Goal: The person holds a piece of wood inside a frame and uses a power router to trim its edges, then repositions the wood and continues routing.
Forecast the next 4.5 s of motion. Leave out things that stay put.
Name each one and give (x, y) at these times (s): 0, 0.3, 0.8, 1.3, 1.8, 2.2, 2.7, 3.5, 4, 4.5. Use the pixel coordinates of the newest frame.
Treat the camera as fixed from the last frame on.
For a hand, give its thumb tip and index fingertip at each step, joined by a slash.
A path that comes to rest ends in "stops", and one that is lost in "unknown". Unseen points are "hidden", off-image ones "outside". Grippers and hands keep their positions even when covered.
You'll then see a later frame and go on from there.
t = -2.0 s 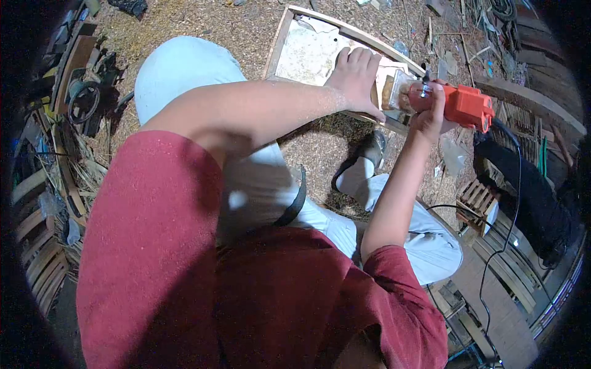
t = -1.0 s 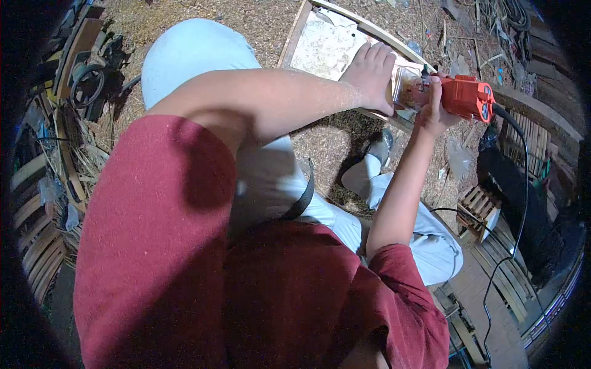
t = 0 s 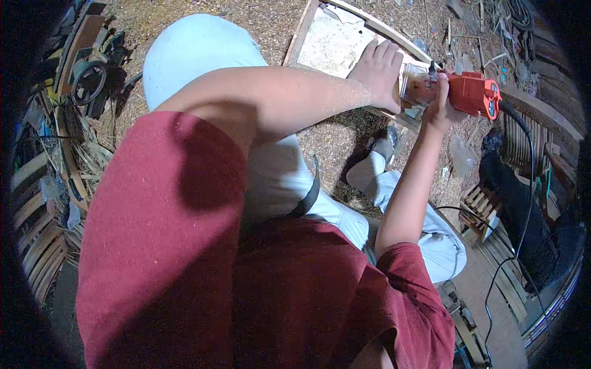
orange corded trim router: (456, 92) (455, 96) (455, 99) (455, 103) (455, 107) (454, 108) (492, 150) (490, 148) (462, 104) (460, 100)
small flat wood piece: (403, 76) (403, 76) (403, 76) (403, 77) (404, 79) (404, 76) (416, 91) (406, 82) (397, 80) (396, 80)
left hand: (395, 108)/(397, 52) (395, 108)/(397, 53) (395, 106)/(398, 52) (394, 106)/(398, 53) (394, 107)/(399, 54) (393, 106)/(397, 54) (398, 95)/(443, 74) (394, 105)/(404, 52) (396, 105)/(399, 47) (396, 107)/(397, 48)
right hand: (440, 73)/(460, 75) (439, 77)/(463, 78) (441, 80)/(461, 82) (440, 85)/(457, 86) (440, 88)/(461, 89) (437, 88)/(459, 89) (489, 131)/(493, 131) (487, 130)/(493, 128) (451, 85)/(468, 88) (447, 81)/(467, 83)

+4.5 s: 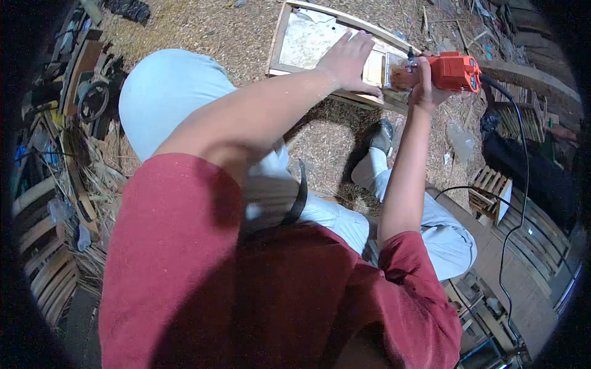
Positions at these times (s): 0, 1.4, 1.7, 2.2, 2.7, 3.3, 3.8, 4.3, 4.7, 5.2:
orange corded trim router: (438, 73) (430, 64) (430, 69) (435, 70) (436, 67) (431, 65) (434, 63) (427, 61) (429, 63) (439, 69)
right hand: (420, 56)/(441, 56) (409, 53)/(422, 51) (412, 55)/(423, 52) (419, 57)/(431, 55) (416, 53)/(430, 52) (414, 53)/(424, 50) (415, 51)/(424, 50) (406, 49)/(416, 47) (411, 51)/(425, 47) (422, 54)/(435, 53)

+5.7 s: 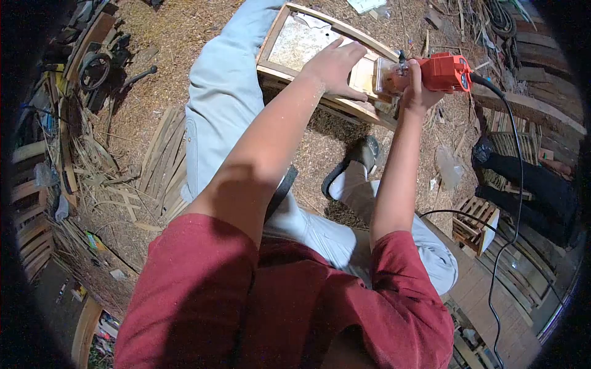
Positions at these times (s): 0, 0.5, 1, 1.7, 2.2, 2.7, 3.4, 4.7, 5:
orange corded trim router: (428, 75) (422, 73) (417, 72) (418, 72) (421, 75) (418, 71) stops
right hand: (410, 60)/(423, 59) (403, 59)/(418, 57) (395, 59)/(411, 57) (398, 61)/(414, 57) (403, 62)/(415, 60) (397, 60)/(409, 57) (394, 55)/(406, 55) (401, 59)/(414, 58) (396, 59)/(407, 58)

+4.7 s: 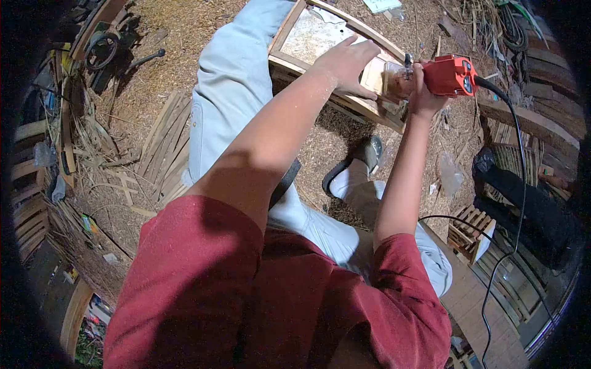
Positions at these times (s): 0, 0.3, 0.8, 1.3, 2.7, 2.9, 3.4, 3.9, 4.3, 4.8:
orange corded trim router: (431, 77) (430, 76) (424, 71) (430, 73) (423, 68) (425, 68) (431, 71) (430, 72) (427, 70) (422, 68)
right hand: (415, 63)/(427, 62) (409, 62)/(419, 62) (403, 57)/(415, 56) (411, 60)/(423, 57) (403, 55)/(412, 55) (404, 57)/(415, 54) (411, 58)/(424, 56) (413, 60)/(422, 58) (406, 56)/(415, 54) (401, 57)/(415, 53)

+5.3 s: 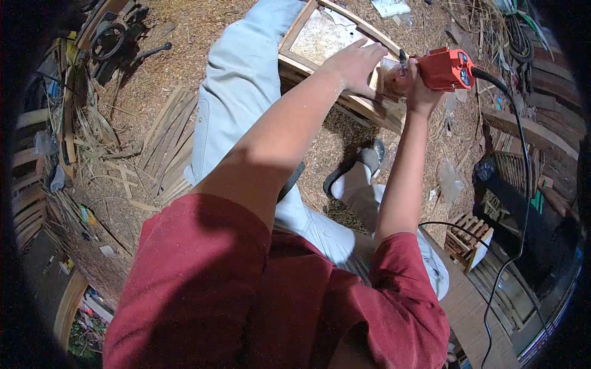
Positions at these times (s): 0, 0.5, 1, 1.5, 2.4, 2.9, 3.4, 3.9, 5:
right hand: (407, 60)/(422, 55) (413, 61)/(423, 57) (417, 63)/(431, 59) (419, 63)/(431, 61) (408, 58)/(421, 55) (405, 60)/(420, 54) (408, 57)/(419, 54) (416, 60)/(425, 56) (417, 55)/(427, 52)

